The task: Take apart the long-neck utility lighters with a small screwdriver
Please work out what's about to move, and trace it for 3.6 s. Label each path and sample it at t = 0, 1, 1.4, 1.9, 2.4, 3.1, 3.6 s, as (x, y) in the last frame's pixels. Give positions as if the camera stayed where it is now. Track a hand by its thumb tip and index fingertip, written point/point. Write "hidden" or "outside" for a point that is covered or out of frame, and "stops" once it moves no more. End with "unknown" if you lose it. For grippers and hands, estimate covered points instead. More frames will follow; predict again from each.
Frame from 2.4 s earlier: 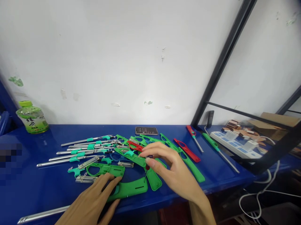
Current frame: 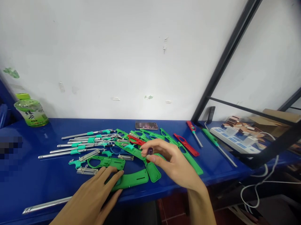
small red and black screwdriver: (149, 155) (149, 153) (177, 163) (172, 167) (171, 166) hidden hidden
left hand: (116, 187)/(124, 171) (116, 186)/(124, 172) (117, 185)/(126, 171) (118, 186)/(127, 172) (120, 188)/(128, 171) (120, 187)/(128, 172) (119, 188)/(124, 180)
right hand: (145, 155)/(140, 151) (145, 151)/(138, 149) (152, 168)/(149, 170) (148, 167)/(146, 173) (148, 164)/(148, 171) (125, 147)/(122, 152) (90, 161)/(87, 166)

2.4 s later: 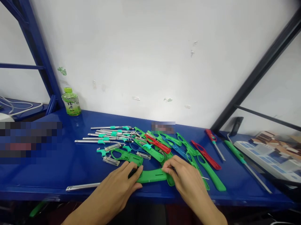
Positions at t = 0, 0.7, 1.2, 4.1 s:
small red and black screwdriver: (190, 174) hidden hidden (192, 194)
green lighter casing, screw-side half: (148, 176) (148, 176) (148, 176) (149, 182)
left hand: (138, 183)/(145, 168) (137, 182)/(145, 169) (136, 182)/(141, 177) unknown
right hand: (166, 166)/(165, 173) (146, 144)/(142, 149) (113, 152)/(110, 156) (161, 190)/(155, 178)

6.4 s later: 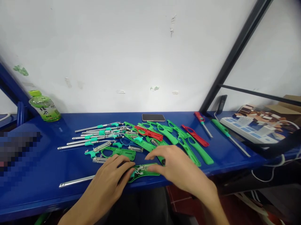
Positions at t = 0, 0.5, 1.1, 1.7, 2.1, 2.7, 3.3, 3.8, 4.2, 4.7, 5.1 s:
small red and black screwdriver: (171, 161) (168, 157) (189, 149) (158, 160) (156, 159) (148, 152) (161, 157) (172, 162) stops
metal lighter neck with teal collar and wires: (89, 178) (89, 177) (88, 177) (76, 185) (76, 185) (76, 185) (76, 185) (93, 173) (91, 176) (84, 181) (88, 171)
clear lighter fuel tank: (149, 167) (148, 161) (169, 146) (139, 157) (136, 157) (135, 146) (129, 146) stops
left hand: (132, 166)/(137, 167) (133, 166)/(138, 167) (131, 165)/(136, 167) (128, 161)/(131, 163) (125, 160)/(128, 162) (103, 148)/(103, 153) (109, 174)/(118, 163) (105, 170)/(118, 170) (106, 169)/(118, 173) (118, 164)/(122, 171) (116, 161)/(121, 166)
right hand: (148, 162)/(146, 157) (149, 164)/(144, 164) (167, 145)/(162, 146) (139, 158)/(134, 159) (137, 158)/(130, 160) (134, 148)/(132, 147) (137, 159)/(134, 153) (145, 174)/(139, 168) (145, 174)/(140, 167) (144, 175)/(140, 166) (144, 174)/(140, 165)

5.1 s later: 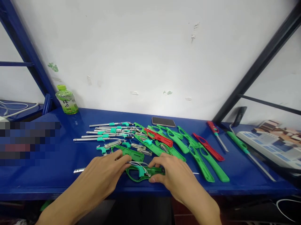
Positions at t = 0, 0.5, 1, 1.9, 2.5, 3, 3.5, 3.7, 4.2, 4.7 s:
small red and black screwdriver: (181, 173) (181, 172) (180, 172) (180, 173) (181, 173) (180, 170) (191, 156) (178, 154) (157, 174) (167, 177)
green lighter casing, base half: (146, 172) (146, 172) (145, 173) (146, 173) (146, 173) (144, 171) (164, 141) (164, 140) (169, 144) (169, 144)
metal lighter neck with teal collar and wires: (104, 167) (103, 167) (104, 166) (103, 171) (106, 169) (86, 155) (87, 154) (92, 156) (105, 172) (78, 151)
teal lighter trigger: (141, 171) (140, 171) (139, 171) (139, 173) (140, 172) (121, 149) (122, 148) (127, 152) (135, 170) (141, 147)
left hand: (126, 161)/(129, 166) (126, 162)/(129, 166) (126, 161)/(127, 171) (128, 168)/(126, 174) (125, 165)/(126, 172) (104, 146)/(104, 151) (105, 144)/(102, 152) (109, 147)/(106, 158) (123, 160)/(124, 171) (101, 143)/(102, 145)
right hand: (151, 180)/(148, 169) (151, 179)/(148, 169) (152, 179)/(148, 170) (151, 179)/(148, 169) (151, 179)/(148, 169) (151, 179)/(148, 168) (167, 144)/(169, 142) (158, 143)/(157, 145) (131, 175)/(136, 177) (139, 149)/(142, 155)

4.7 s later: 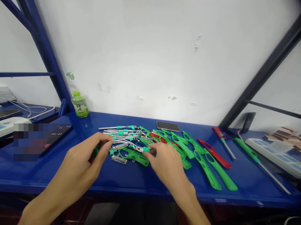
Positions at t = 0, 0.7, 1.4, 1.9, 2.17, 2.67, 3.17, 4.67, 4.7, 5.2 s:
small red and black screwdriver: (172, 179) (190, 183) (257, 180) (289, 179) (276, 176) (263, 169) hidden (178, 176) (178, 176) (188, 170)
metal lighter neck with teal collar and wires: (95, 151) (113, 170) (109, 150) (111, 135) (110, 135) (111, 134) (107, 141) stops
red long-neck utility lighter: (223, 140) (223, 140) (223, 140) (223, 140) (223, 140) (223, 139) hidden (123, 147) (123, 147) (129, 154)
left hand: (113, 144)/(113, 146) (134, 159)/(136, 171) (126, 144)/(127, 144) (130, 128)/(128, 130) (130, 130)/(129, 130) (126, 126)/(128, 128) (117, 131)/(123, 133) (129, 146)/(119, 142) (129, 146)/(120, 142) (121, 143)/(129, 146)
right hand: (145, 152)/(147, 158) (154, 175)/(153, 161) unknown

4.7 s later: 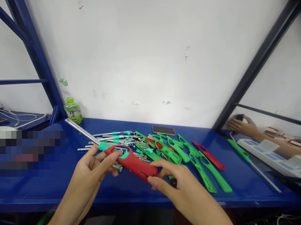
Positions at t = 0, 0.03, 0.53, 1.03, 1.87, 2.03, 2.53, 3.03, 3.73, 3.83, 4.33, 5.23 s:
small red and black screwdriver: (174, 182) (175, 181) (184, 174) (185, 175) (206, 164) (194, 161) (170, 160) (163, 161) stops
red long-neck utility lighter: (119, 154) (119, 154) (124, 161) (133, 160) (129, 178) (122, 179) (121, 182) stops
left hand: (125, 153)/(115, 149) (124, 153)/(115, 149) (116, 150)/(125, 152) (124, 162)/(125, 178) (128, 183)/(135, 169) (126, 183)/(132, 171) (122, 184)/(129, 173) (124, 184)/(130, 175) stops
right hand: (148, 177)/(145, 169) (149, 175)/(146, 169) (157, 167)/(158, 158) (157, 169)/(156, 156) (216, 145)/(206, 161) (198, 145)/(192, 161) (171, 144)/(165, 155) (160, 150)/(161, 155) (161, 151)/(158, 159) (158, 152)/(156, 155) (153, 157)/(152, 158) (156, 153)/(155, 153)

